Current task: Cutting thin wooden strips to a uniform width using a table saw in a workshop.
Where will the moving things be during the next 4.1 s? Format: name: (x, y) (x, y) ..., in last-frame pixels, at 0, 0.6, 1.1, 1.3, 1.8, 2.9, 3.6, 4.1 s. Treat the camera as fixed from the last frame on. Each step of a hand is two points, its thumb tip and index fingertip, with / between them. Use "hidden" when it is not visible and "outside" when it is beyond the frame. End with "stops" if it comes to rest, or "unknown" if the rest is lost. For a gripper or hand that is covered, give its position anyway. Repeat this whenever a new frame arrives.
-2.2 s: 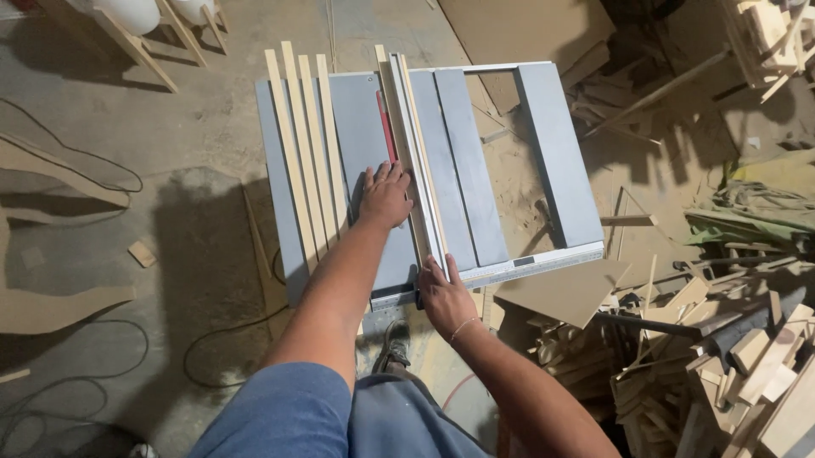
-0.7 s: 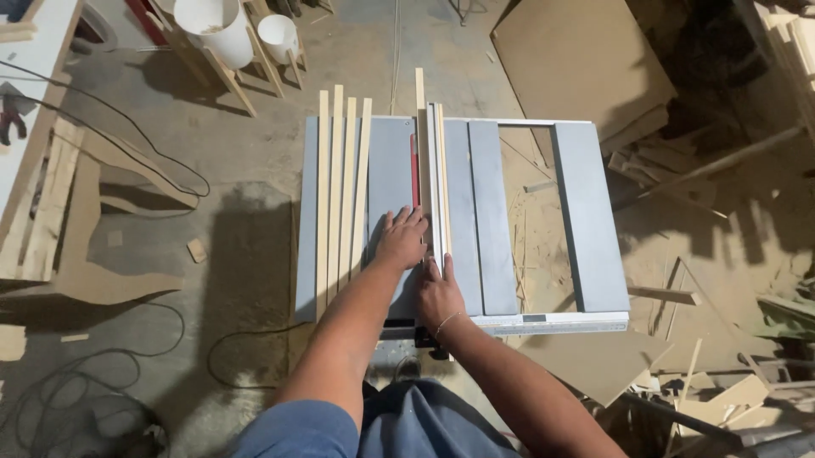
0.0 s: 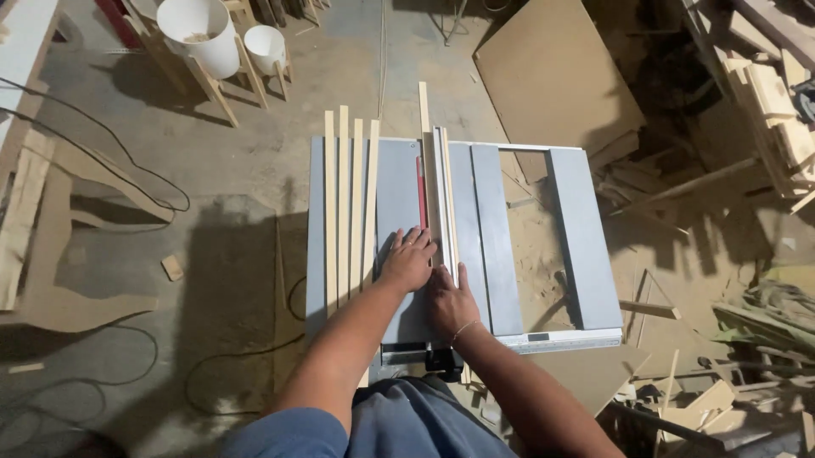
thin wooden strip: (430, 184) (429, 174) (430, 165) (429, 160) (428, 166) (432, 158) (433, 145) (431, 138)
left hand: (432, 266)/(436, 247) (423, 267)/(436, 252) (417, 279)/(432, 250) (415, 271)/(430, 245) (419, 260)/(419, 257) (440, 250)/(438, 225) (432, 242)/(430, 242) (427, 229)/(430, 226)
right hand: (434, 304)/(429, 280) (435, 290)/(428, 269) (435, 278)/(427, 257) (434, 273)/(426, 252) (451, 220)/(451, 209) (423, 131)/(434, 131) stops

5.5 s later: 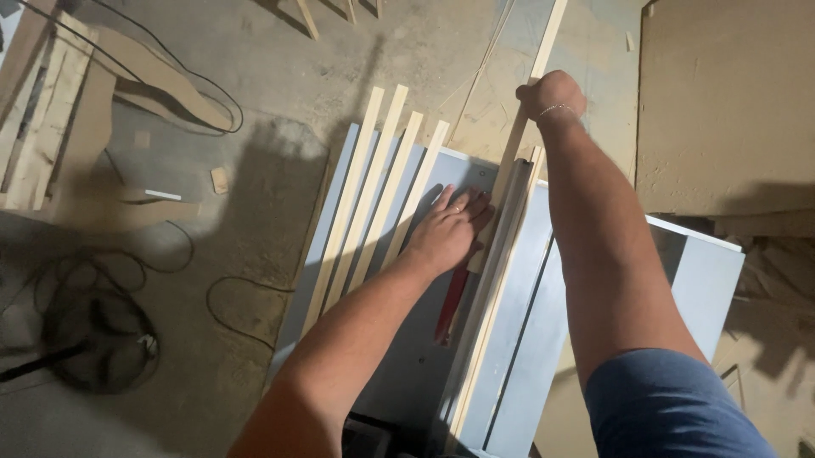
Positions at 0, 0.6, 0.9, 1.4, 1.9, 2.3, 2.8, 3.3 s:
thin wooden strip: (523, 112) (541, 92) (593, 143) (553, 288) (519, 363) (497, 339) (480, 329) (479, 352)
left hand: (463, 236)/(458, 248) (487, 209)/(478, 174) (489, 314)/(486, 326) (452, 414)/(452, 419) outside outside (303, 454)/(306, 452) (345, 442)/(343, 410)
right hand: (526, 96)/(533, 104) outside (631, 114)/(594, 85) (477, 420)/(462, 435) outside/(491, 433) (458, 445)/(463, 422) (451, 438)/(461, 406) (452, 454)/(442, 444)

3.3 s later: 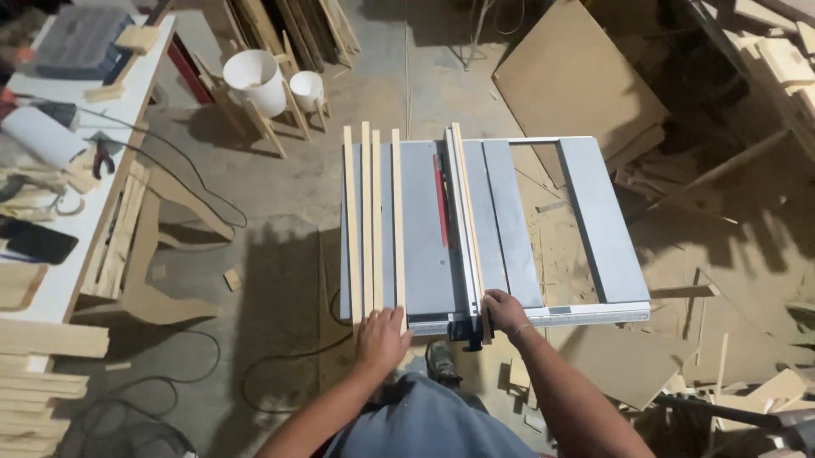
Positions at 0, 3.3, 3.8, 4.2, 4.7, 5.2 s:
thin wooden strip: (399, 235) (474, 318) (473, 316) (473, 312) (473, 306) (471, 294)
thin wooden strip: (353, 239) (374, 246) stops
left hand: (412, 333)/(402, 311) (462, 287)/(456, 255) (460, 280)/(455, 249) (460, 274)/(454, 243) (459, 266)/(456, 233) (458, 256)/(455, 225)

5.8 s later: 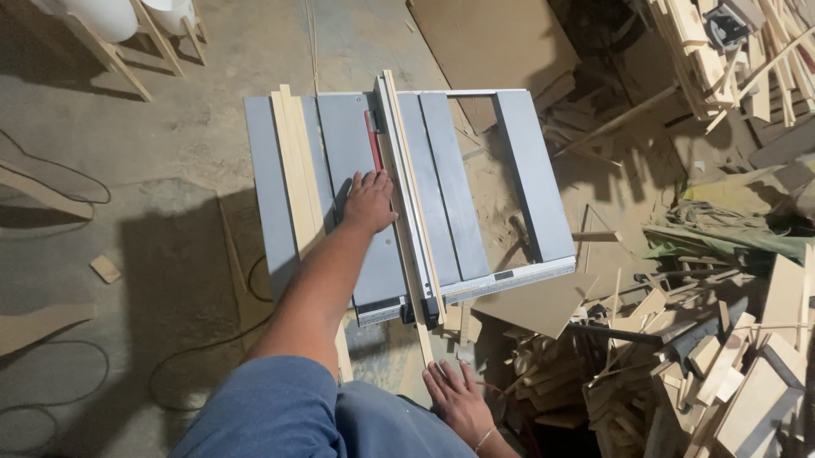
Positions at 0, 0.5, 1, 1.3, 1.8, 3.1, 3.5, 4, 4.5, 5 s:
thin wooden strip: (404, 244) (402, 232) (399, 220) (398, 214) (394, 206) (388, 172) (384, 161) (381, 148) (382, 142) (385, 135)
left hand: (397, 215)/(390, 179) (394, 207)/(388, 170) (392, 195)/(385, 160) (389, 189)/(384, 157) (390, 192)/(385, 161) (396, 207)/(389, 178) (395, 208)/(389, 181) (396, 211)/(390, 185) (398, 218)/(392, 194) (390, 219)/(394, 203)
right hand: (429, 408)/(424, 371) (432, 395)/(419, 360) (427, 383)/(415, 347) (422, 377)/(411, 339) (424, 358)/(406, 327) (417, 327)/(400, 289) (406, 306)/(394, 280) (406, 277)/(393, 262) (407, 266)/(397, 253) (400, 254)/(393, 244)

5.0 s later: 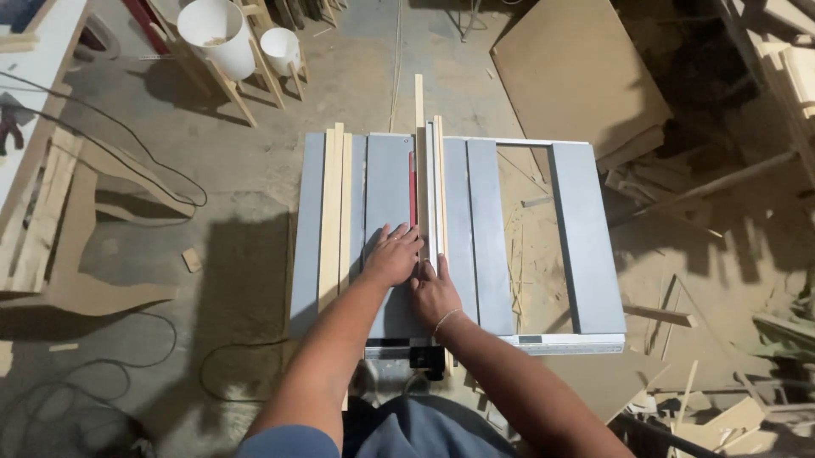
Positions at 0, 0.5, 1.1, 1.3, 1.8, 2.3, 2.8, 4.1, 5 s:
thin wooden strip: (422, 176) (417, 170) (417, 159) (421, 172) (422, 176) (425, 166) (426, 149) (425, 135) (422, 112)
left hand: (416, 257)/(424, 242) (416, 254)/(422, 239) (415, 245)/(422, 226) (414, 249)/(414, 241) (427, 256)/(426, 232) (430, 249)/(430, 220) (433, 239)/(434, 209) (407, 219)/(422, 193) (407, 189)/(418, 178)
right hand: (417, 294)/(415, 282) (416, 293)/(413, 277) (419, 285)/(421, 265) (417, 210)/(429, 206) (425, 127)/(429, 125) (424, 123)/(432, 120) (427, 112)/(430, 112) (428, 96)/(431, 94) (426, 81)/(426, 81)

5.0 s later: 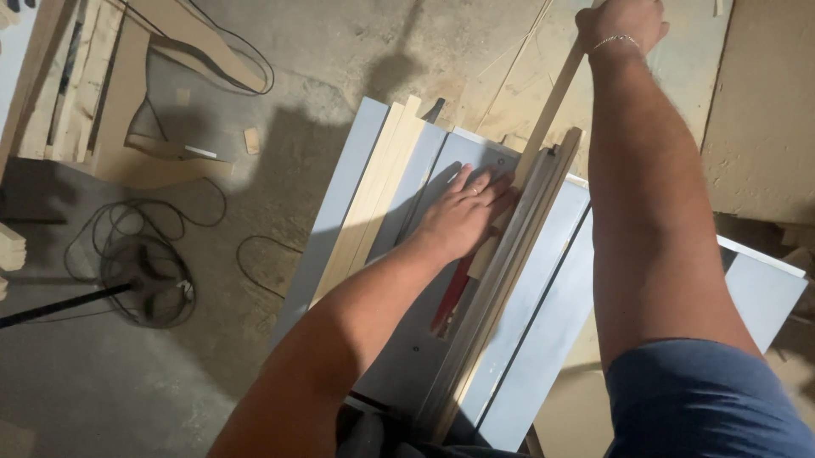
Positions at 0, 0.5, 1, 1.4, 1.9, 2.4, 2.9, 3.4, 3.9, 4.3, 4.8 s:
thin wooden strip: (512, 280) (512, 280) (512, 280) (499, 291) (477, 334) (479, 328) (473, 356) (468, 374) stops
pair of narrow wooden slats: (508, 280) (508, 280) (508, 280) (493, 290) (471, 333) (473, 326) (467, 354) (465, 372) stops
thin wooden strip: (558, 92) (584, 60) (618, 79) (481, 129) (416, 280) (355, 324) (413, 345) (506, 381) (486, 336) (483, 349) (489, 352)
thin wooden strip: (369, 242) (369, 242) (369, 242) (369, 242) (369, 242) (369, 242) (369, 242) (369, 242) (369, 242) (371, 250) (370, 278)
thin wooden strip: (358, 235) (358, 235) (358, 235) (358, 235) (358, 235) (358, 235) (358, 235) (358, 235) (358, 235) (355, 253) (353, 273)
thin wooden strip: (345, 237) (345, 237) (345, 237) (345, 237) (345, 237) (345, 237) (345, 237) (345, 237) (345, 237) (342, 254) (339, 276)
left hand: (472, 215)/(497, 201) (513, 183)/(518, 168) (493, 247)/(481, 241) (390, 330)/(400, 346) (320, 416)/(324, 429) (281, 444)/(290, 451) (325, 456)/outside outside (257, 355)/(265, 345) (303, 353)/(302, 341) (319, 383)/(319, 365)

